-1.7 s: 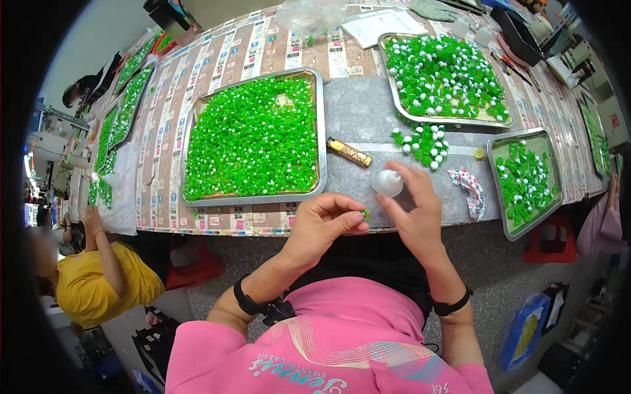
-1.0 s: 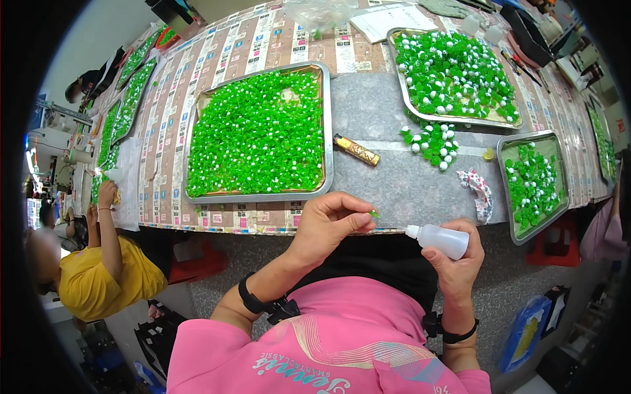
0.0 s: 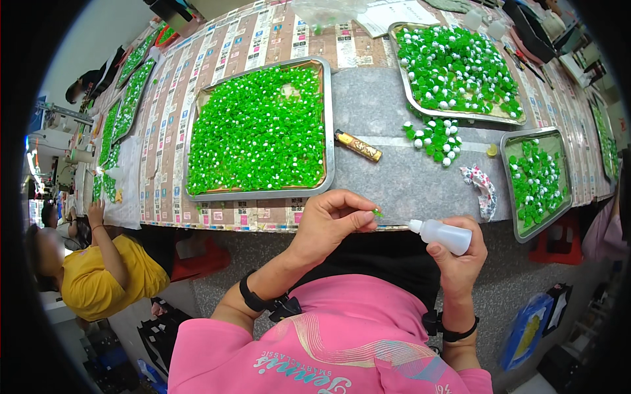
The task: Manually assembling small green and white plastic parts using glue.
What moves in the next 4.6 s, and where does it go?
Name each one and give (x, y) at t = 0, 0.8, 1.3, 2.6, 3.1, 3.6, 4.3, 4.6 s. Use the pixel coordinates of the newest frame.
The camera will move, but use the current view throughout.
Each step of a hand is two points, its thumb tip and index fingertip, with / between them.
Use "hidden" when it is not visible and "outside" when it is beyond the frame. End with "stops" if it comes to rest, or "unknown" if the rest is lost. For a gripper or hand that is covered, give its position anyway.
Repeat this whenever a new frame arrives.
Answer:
translucent glue bottle: (445, 235) (448, 235) (445, 234) (442, 241) (418, 197) (392, 185) stops
small green plastic body piece: (378, 213) (381, 214) (381, 215) (379, 217) (373, 214) (369, 220) (379, 226) (387, 229)
green and white plastic head piece: (418, 143) (418, 143) (418, 143) (418, 143) (418, 143) (418, 143) (425, 152) (421, 173)
left hand: (369, 215)/(371, 209) (370, 210)/(377, 212) (370, 210)/(377, 214) (372, 214)/(376, 211) (362, 211)/(370, 213) (360, 219)/(366, 219) (369, 223)/(375, 222) (377, 225)/(381, 222)
right hand: (425, 247)/(444, 225) (430, 245)/(449, 224) (427, 242)/(447, 224) (422, 249)/(443, 229) (406, 205)/(420, 185) (431, 188)/(427, 165) (427, 164)/(427, 155) (417, 221)/(417, 205)

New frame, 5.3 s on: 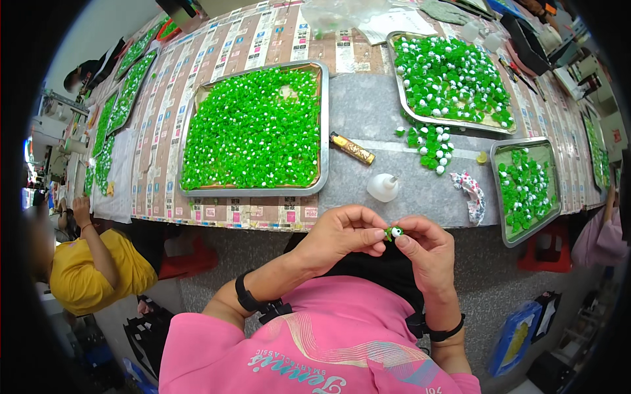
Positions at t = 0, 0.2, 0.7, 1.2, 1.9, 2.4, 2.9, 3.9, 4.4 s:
small green plastic body piece: (388, 234) (388, 234) (387, 240) (396, 241) (394, 248) (388, 250) (389, 254) (386, 282) (393, 295)
green and white plastic head piece: (396, 232) (395, 234) (391, 242) (400, 242) (398, 247) (392, 242) (393, 247) (392, 278) (404, 301)
left hand: (380, 231)/(384, 227) (380, 230)/(384, 227) (381, 238)/(383, 236) (388, 240)/(389, 239) (389, 240)/(392, 240) (384, 244)/(396, 234) (386, 248)/(396, 237) (380, 273)/(390, 264) (387, 290)/(400, 280)
right hand: (398, 241)/(399, 225) (398, 243)/(399, 227) (395, 251)/(397, 241) (400, 251)/(407, 241) (402, 254)/(408, 246) (401, 250)/(404, 232) (399, 253)/(404, 240) (397, 285)/(404, 268) (402, 301)/(411, 284)

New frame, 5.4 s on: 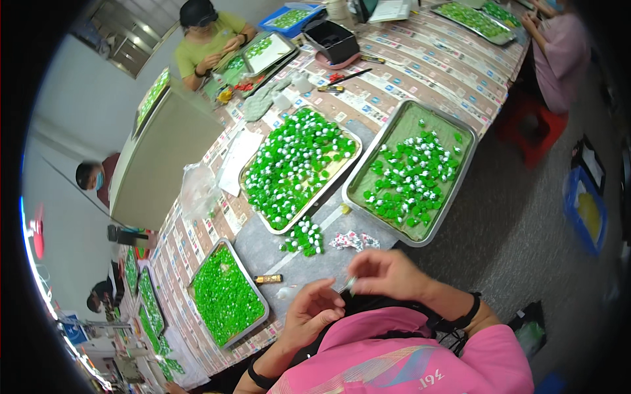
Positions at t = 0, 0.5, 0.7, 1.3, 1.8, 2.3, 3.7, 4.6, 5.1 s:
translucent glue bottle: (287, 294) (287, 294) (287, 294) (287, 294) (287, 294) (287, 294) (307, 291) stops
small green plastic body piece: hidden hidden hidden hidden hidden (236, 297) (286, 298) stops
left hand: (336, 316)/(331, 280) (239, 311)/(237, 304) (229, 312)/(224, 307) (237, 293)/(232, 284) (236, 295)/(231, 289) (234, 298)/(231, 291) (283, 302)/(283, 296) (285, 304)/(285, 298) (284, 300)/(288, 294)
right hand: (357, 288)/(351, 271) (399, 213)/(395, 205) (354, 266)/(349, 260) (321, 287)/(316, 280) (315, 291)/(301, 278) (313, 298)/(296, 278) (302, 306)/(313, 281) stops

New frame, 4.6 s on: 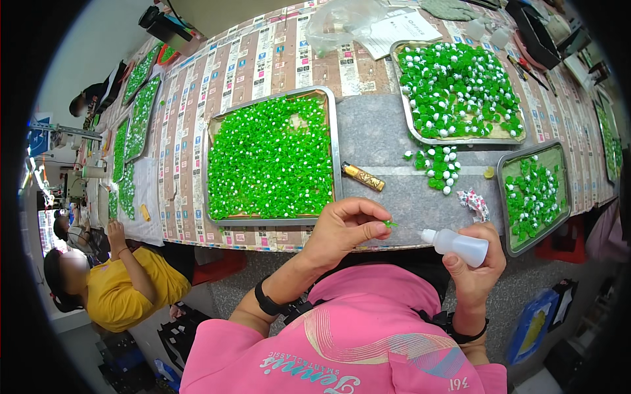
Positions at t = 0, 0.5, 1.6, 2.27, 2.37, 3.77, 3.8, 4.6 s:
translucent glue bottle: (458, 246) (458, 246) (455, 242) (452, 243) (455, 243) (408, 201) (406, 200) (406, 196)
small green plastic body piece: (389, 225) (389, 222) (390, 222) (390, 225) (390, 225) (377, 229) (376, 229) (394, 230)
right hand: (443, 256)/(463, 236) (443, 255)/(462, 236) (440, 252)/(459, 232) (434, 254)/(455, 234) (437, 253)/(457, 233) (401, 215)/(410, 192) (399, 214)/(407, 190) (444, 208)/(447, 197)

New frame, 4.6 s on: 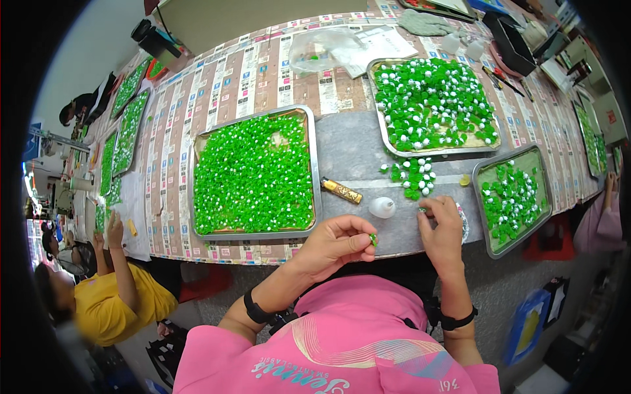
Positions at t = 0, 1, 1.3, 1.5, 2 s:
small green plastic body piece: (373, 239) (388, 244) stops
green and white plastic head piece: (423, 210) (394, 245) (395, 246) stops
left hand: (365, 237)/(370, 234) (381, 242)/(387, 237) (381, 244)/(384, 238) (381, 247)/(383, 241) (383, 251)/(383, 245)
right hand: (423, 217)/(425, 206) (397, 251)/(402, 240) (397, 255)/(403, 242) stops

